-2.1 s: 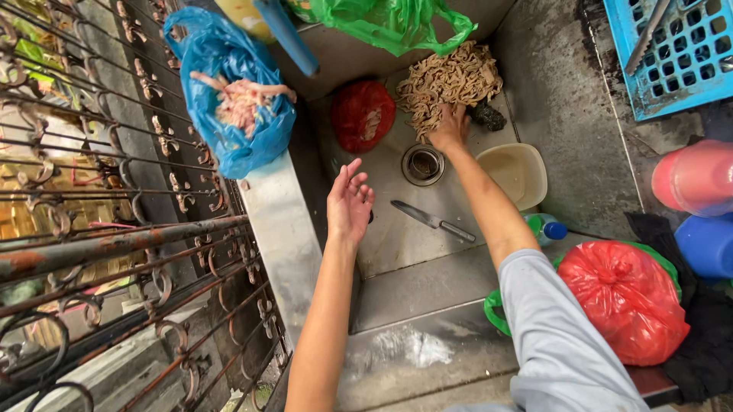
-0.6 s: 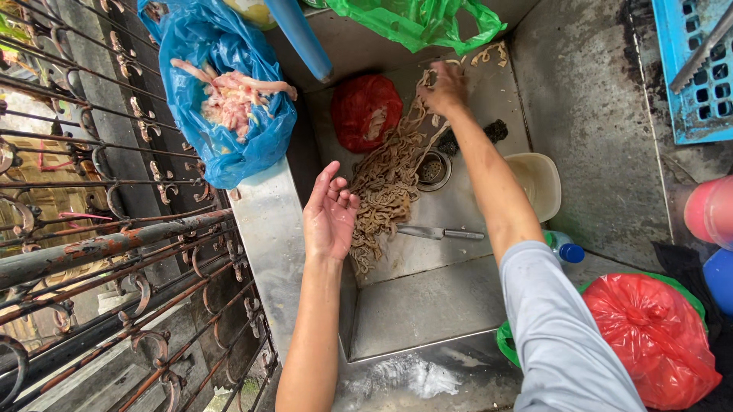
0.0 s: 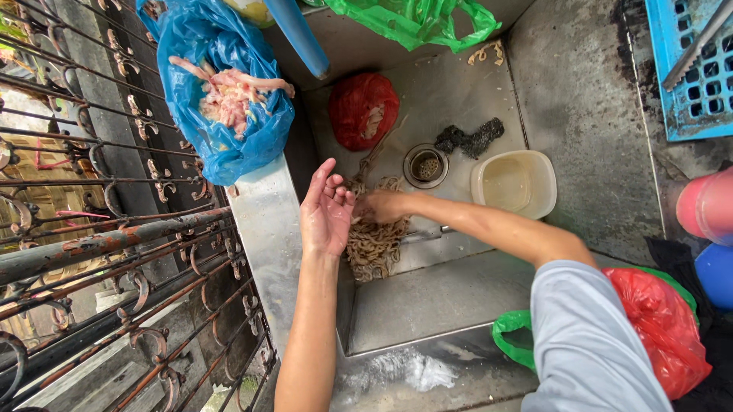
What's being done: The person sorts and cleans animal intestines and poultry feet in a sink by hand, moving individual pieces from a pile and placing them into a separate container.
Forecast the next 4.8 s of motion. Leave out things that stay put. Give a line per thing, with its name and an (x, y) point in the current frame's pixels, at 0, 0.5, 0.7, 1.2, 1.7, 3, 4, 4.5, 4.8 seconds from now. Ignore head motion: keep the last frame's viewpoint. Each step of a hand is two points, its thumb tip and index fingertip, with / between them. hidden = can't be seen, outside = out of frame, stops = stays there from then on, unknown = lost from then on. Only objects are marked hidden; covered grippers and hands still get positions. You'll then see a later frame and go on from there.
translucent plastic container: (514, 185) (514, 185) (514, 185) (514, 185) (514, 185) (477, 140) (428, 148) stops
small intestine scraps: (487, 53) (487, 53) (487, 53) (487, 53) (382, 187) hidden hidden hidden hidden
right hand: (362, 213)/(361, 215) (434, 179)/(425, 163) (427, 153)/(423, 152) (451, 93)/(469, 64) (385, 187)/(380, 182) (445, 126)/(427, 102) (391, 162)/(382, 157) (377, 181)/(379, 190) (389, 186)/(392, 192)

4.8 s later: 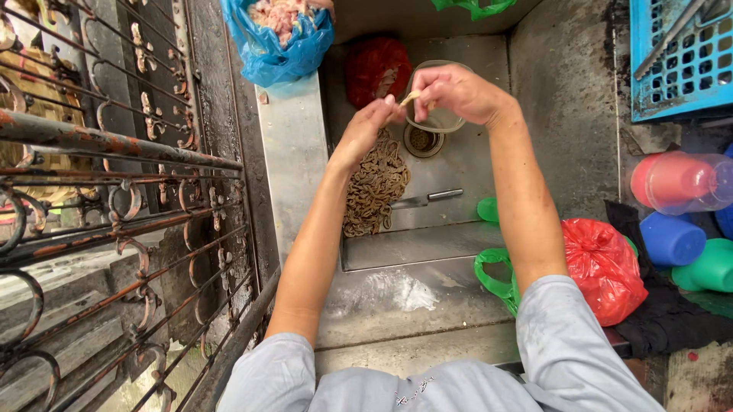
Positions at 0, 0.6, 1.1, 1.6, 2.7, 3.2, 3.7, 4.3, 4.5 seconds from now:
short intestine piece: (409, 98) (405, 133) (418, 107) stops
pale intestine scrap: hidden hidden hidden (416, 118) outside hidden hidden hidden hidden
left hand: (387, 97)/(403, 101) (398, 110)/(399, 104) (392, 109)/(394, 104) (397, 110)/(403, 113) (392, 113)/(390, 109) (392, 110)/(388, 107) (365, 90)/(363, 80) (363, 91)/(367, 81) (366, 93)/(369, 83)
right hand: (416, 101)/(417, 108) (412, 132)/(405, 125) (368, 181)/(378, 172) (419, 108)/(414, 98) outside outside unknown

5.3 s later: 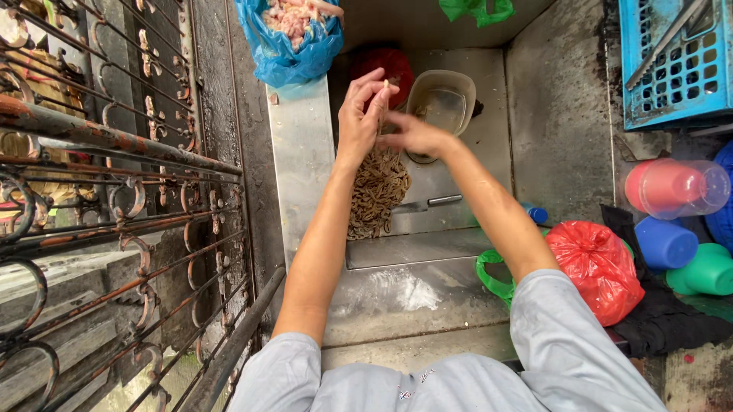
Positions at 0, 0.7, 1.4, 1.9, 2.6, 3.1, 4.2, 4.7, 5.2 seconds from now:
single intestine strand: (386, 97) (409, 81) (365, 101) (387, 107) (431, 94) (440, 103) stops
long looped bunch of intestines: hidden hidden hidden hidden hidden hidden (389, 94) (371, 108) (382, 112)
left hand: (387, 89)/(393, 87) (390, 91)/(407, 105) (359, 80)/(368, 83) (379, 94)/(382, 114) (382, 97)/(382, 100) (379, 97)/(382, 96) (393, 95)/(405, 90) (375, 79)/(385, 69) (363, 77)/(376, 65)
right hand: (383, 135)/(373, 105) (413, 56)/(409, 72) (378, 135)/(378, 143) (397, 121)/(391, 122) (428, 93)/(427, 90) (363, 154)/(368, 155) (380, 117)/(385, 82) (375, 129)/(375, 126) (415, 117)/(414, 115)

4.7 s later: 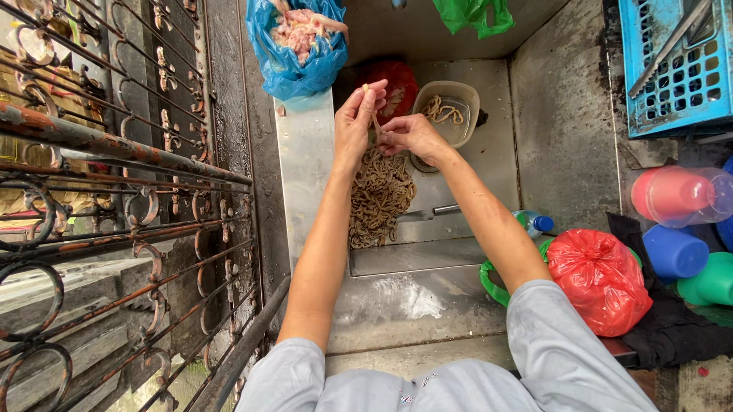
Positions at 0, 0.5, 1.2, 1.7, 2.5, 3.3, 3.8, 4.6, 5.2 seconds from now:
long looped bunch of intestines: (374, 117) (386, 120) (359, 105) (361, 102) (367, 126) (371, 85) (365, 92) (391, 96) (387, 98)
left hand: (377, 89)/(387, 79) (366, 87)/(379, 75) (349, 87)/(365, 73) (360, 90)/(375, 79) (358, 92)/(372, 82) (372, 93)/(384, 94) (362, 90)/(372, 81) (382, 96)/(391, 85) (400, 110)/(395, 94)
right hand: (379, 137)/(379, 134) (419, 125)/(418, 123) (465, 107)/(462, 110) outside (370, 142)/(366, 159) (383, 150)/(370, 135) (376, 116)/(370, 124) (399, 81)/(383, 93) (396, 84)/(381, 90)

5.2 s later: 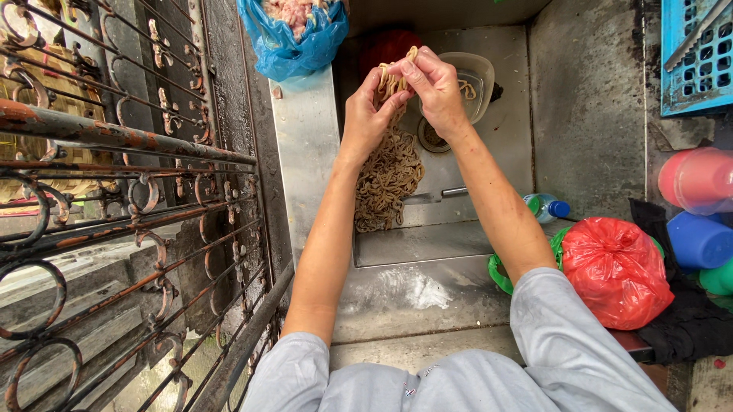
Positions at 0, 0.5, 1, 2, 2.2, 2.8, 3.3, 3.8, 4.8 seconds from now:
long looped bunch of intestines: (394, 78) (393, 78) (389, 83) (385, 78) (382, 78) (373, 74) stops
left hand: (409, 92)/(403, 72) (409, 91)/(402, 78) (406, 92)/(395, 87) (393, 83)/(387, 87) (390, 80)/(384, 87) (380, 75)/(379, 75) (378, 73)/(376, 76) stops
right hand: (405, 62)/(388, 69) (401, 67)/(388, 73) (398, 69)/(386, 78) (399, 77)/(397, 76) (394, 80)/(396, 76) (371, 110)/(367, 97) (381, 101)/(385, 104) (386, 109)/(382, 103) (380, 116)/(384, 105)

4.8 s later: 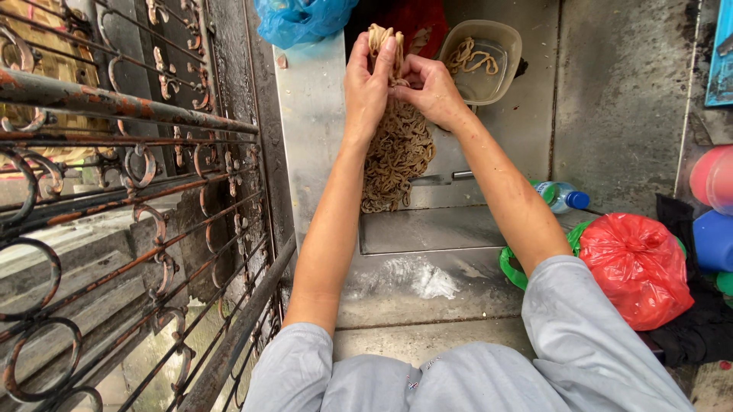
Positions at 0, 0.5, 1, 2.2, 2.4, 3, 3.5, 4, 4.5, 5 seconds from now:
long looped bunch of intestines: (386, 50) (383, 50) (401, 60) (382, 55) (389, 58) (411, 79) (397, 79) (390, 76) (393, 81) (390, 74)
left hand: (392, 42)/(392, 49) (397, 54)/(384, 27) (405, 57)/(401, 51) (389, 48)/(384, 26) (400, 55)/(392, 42) (414, 77)/(409, 95) (398, 54)/(395, 63) (382, 39)/(385, 56) stops
right hand: (394, 93)/(398, 81) (397, 85)/(407, 76) (412, 61)/(417, 62) (399, 100)/(399, 90) (416, 92)/(409, 82) (450, 57)/(450, 46) (445, 39)/(448, 25) (395, 105)/(390, 92) (418, 74)/(413, 63) (423, 56)/(415, 52)

